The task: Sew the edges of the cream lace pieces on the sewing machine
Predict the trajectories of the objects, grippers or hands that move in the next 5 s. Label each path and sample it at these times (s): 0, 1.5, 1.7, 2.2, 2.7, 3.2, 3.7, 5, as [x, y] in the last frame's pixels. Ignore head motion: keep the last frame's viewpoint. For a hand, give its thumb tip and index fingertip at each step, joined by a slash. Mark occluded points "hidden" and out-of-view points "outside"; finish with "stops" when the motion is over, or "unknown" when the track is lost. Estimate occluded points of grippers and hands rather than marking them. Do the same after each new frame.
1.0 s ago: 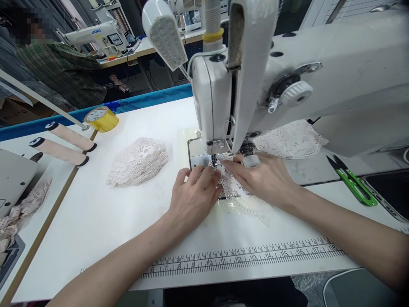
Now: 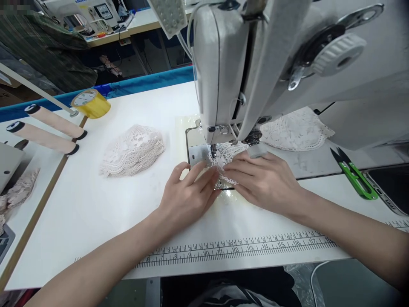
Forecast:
cream lace piece: [225, 160] [221, 164] [220, 163] [220, 163] [232, 169] [227, 168] [206, 161] [199, 161]
left hand: [218, 184]/[221, 176] [213, 170]/[215, 160] [214, 170]/[216, 159] [214, 171]/[215, 158] [216, 179]/[214, 175] [227, 200]/[217, 193] [207, 169]/[203, 150] [222, 184]/[218, 163]
right hand: [233, 173]/[225, 174] [222, 173]/[219, 163] [221, 173]/[218, 162] [222, 173]/[219, 160] [252, 148]/[233, 151] [248, 150]/[234, 151] [243, 164]/[221, 167] [239, 166]/[220, 160]

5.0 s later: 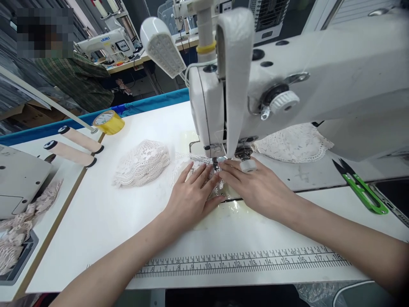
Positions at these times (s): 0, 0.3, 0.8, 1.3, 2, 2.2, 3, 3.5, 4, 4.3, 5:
cream lace piece: [201, 173] [202, 172] [200, 171] [200, 172] [205, 172] [207, 175] [202, 171] [201, 169] [200, 168] [198, 167] [197, 158]
left hand: [223, 195]/[220, 174] [224, 195]/[219, 174] [223, 196]/[220, 174] [218, 192]/[219, 176] [211, 186]/[215, 187] [219, 190]/[216, 172] [213, 195]/[219, 185] [211, 190]/[217, 180] [217, 194]/[219, 178] [217, 193]/[217, 178] [211, 180]/[212, 164]
right hand: [239, 178]/[221, 171] [239, 179]/[221, 172] [241, 179]/[220, 170] [242, 177]/[220, 171] [227, 179]/[220, 180] [224, 173]/[222, 173] [228, 186]/[223, 187] [225, 185]/[222, 181] [223, 183]/[219, 176] [223, 181]/[220, 175] [226, 176]/[224, 170]

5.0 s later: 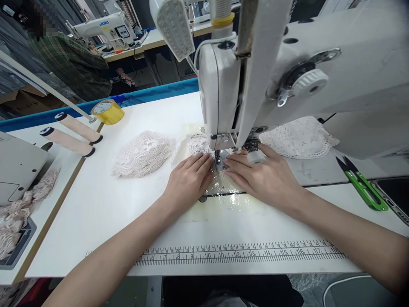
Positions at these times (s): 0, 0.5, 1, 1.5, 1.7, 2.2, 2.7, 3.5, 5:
cream lace piece: [199, 150] [208, 182] [212, 194] [218, 200] [218, 201] [217, 201] [216, 197] [126, 175] [145, 160]
left hand: [213, 173]/[214, 157] [195, 183]/[201, 185] [205, 190]/[210, 198] [210, 196]/[213, 204] [211, 193]/[215, 202] [212, 194]/[213, 202] [209, 189]/[211, 196] [99, 155]/[118, 169] [145, 173]/[139, 146]
right hand: [229, 169]/[227, 163] [221, 192]/[213, 178] [229, 196]/[225, 199] [228, 191]/[222, 195] [230, 194]/[225, 201] [232, 194]/[225, 201] [250, 207]/[254, 217] [131, 147]/[139, 154] [136, 143]/[130, 137]

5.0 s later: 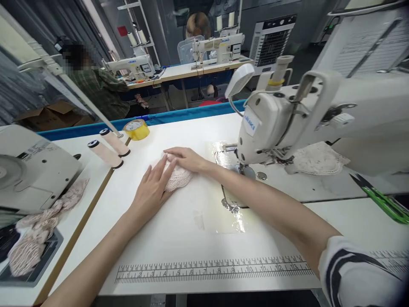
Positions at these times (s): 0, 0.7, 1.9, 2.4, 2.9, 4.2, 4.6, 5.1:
cream lace piece: [175, 173] [166, 179] stops
cream lace piece: [318, 159] [318, 159] [275, 206] [254, 224] [255, 223] [259, 233] [258, 234] [256, 248]
left hand: [176, 185]/[174, 160] [186, 202]/[195, 180] [252, 187]/[248, 197] [255, 198]/[246, 200] [250, 196]/[253, 197] [248, 207]/[263, 205] [247, 209]/[261, 208] [258, 217]/[262, 223]
right hand: [167, 158]/[161, 152] [263, 196]/[251, 195] [291, 200]/[282, 210] [259, 198]/[259, 197] [265, 200]/[260, 197] [282, 222]/[279, 220] [281, 223]/[279, 221] [277, 211]/[274, 217]

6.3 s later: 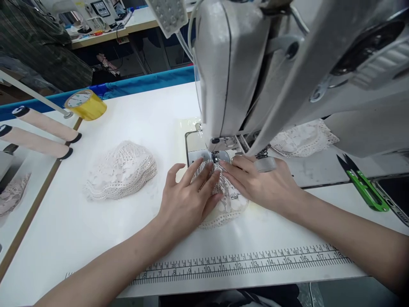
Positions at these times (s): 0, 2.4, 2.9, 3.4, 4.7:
cream lace piece: [220, 194] [222, 182] [230, 190] [216, 187] [218, 183]
left hand: [220, 189]/[221, 172] [209, 190]/[219, 166] unknown
right hand: [236, 169]/[225, 164] outside [272, 215]/[248, 210] [234, 196]/[231, 189] [241, 189]/[228, 192]

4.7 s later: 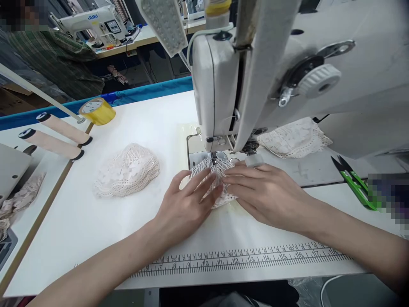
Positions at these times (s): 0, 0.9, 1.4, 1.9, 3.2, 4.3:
cream lace piece: [216, 182] [215, 169] [216, 165] [210, 168] [204, 155] [203, 149]
left hand: [212, 197]/[223, 187] [208, 181]/[218, 171] [210, 169]/[215, 172] [211, 190]/[222, 180] [212, 185]/[219, 173] [207, 175]/[208, 162]
right hand: [236, 186]/[225, 190] [236, 171]/[225, 173] [223, 166]/[223, 166] [229, 176]/[223, 180] [225, 172]/[221, 164] [232, 168]/[225, 168]

